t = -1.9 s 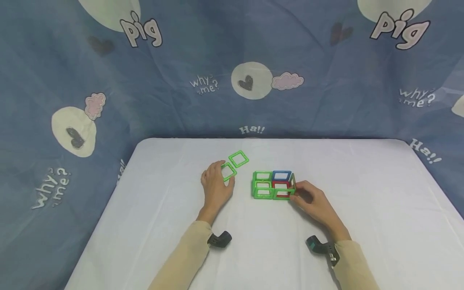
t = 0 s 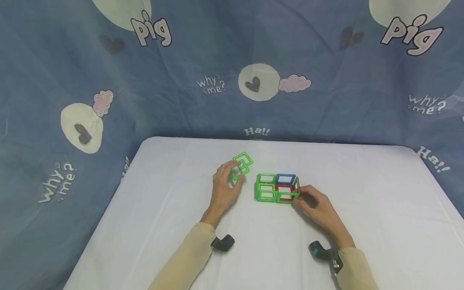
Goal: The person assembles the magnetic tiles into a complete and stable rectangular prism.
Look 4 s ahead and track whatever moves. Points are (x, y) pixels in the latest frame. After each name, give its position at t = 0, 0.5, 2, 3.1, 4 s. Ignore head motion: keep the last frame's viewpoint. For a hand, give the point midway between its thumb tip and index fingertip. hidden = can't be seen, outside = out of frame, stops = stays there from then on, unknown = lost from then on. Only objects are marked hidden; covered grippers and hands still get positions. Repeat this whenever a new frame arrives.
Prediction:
green square magnetic tile: (240, 171) (248, 174) (280, 179) (288, 181) (291, 181)
left hand: (235, 169) (244, 171) (275, 180) (284, 183) (287, 183)

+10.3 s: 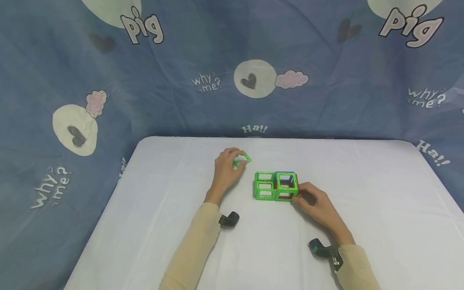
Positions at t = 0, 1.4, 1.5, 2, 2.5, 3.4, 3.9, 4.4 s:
green square magnetic tile: (241, 159) (241, 158) (241, 158) (241, 158) (241, 158) (246, 156) (249, 159) (254, 162)

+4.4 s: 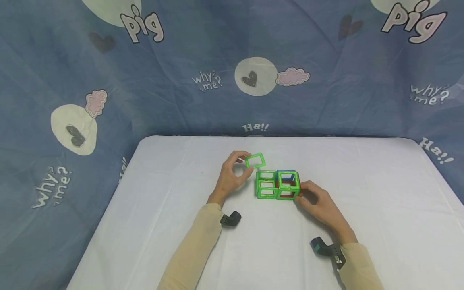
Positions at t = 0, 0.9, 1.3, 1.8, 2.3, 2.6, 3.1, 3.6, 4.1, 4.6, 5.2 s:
green square magnetic tile: (255, 161) (261, 166) (262, 168) (263, 169) (264, 171) (265, 171) (267, 173) (267, 176) stops
left hand: (244, 161) (249, 166) (250, 167) (251, 170) (252, 171) (253, 172) (255, 174) (257, 177) (258, 181) stops

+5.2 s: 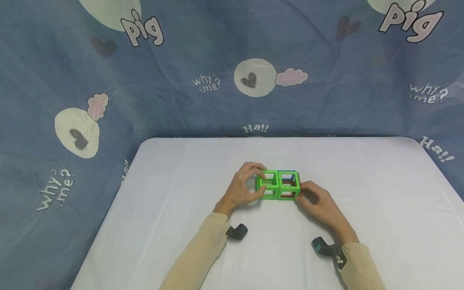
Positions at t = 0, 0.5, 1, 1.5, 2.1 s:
left hand: (258, 183) (258, 184) (262, 185) (263, 187) (261, 174)

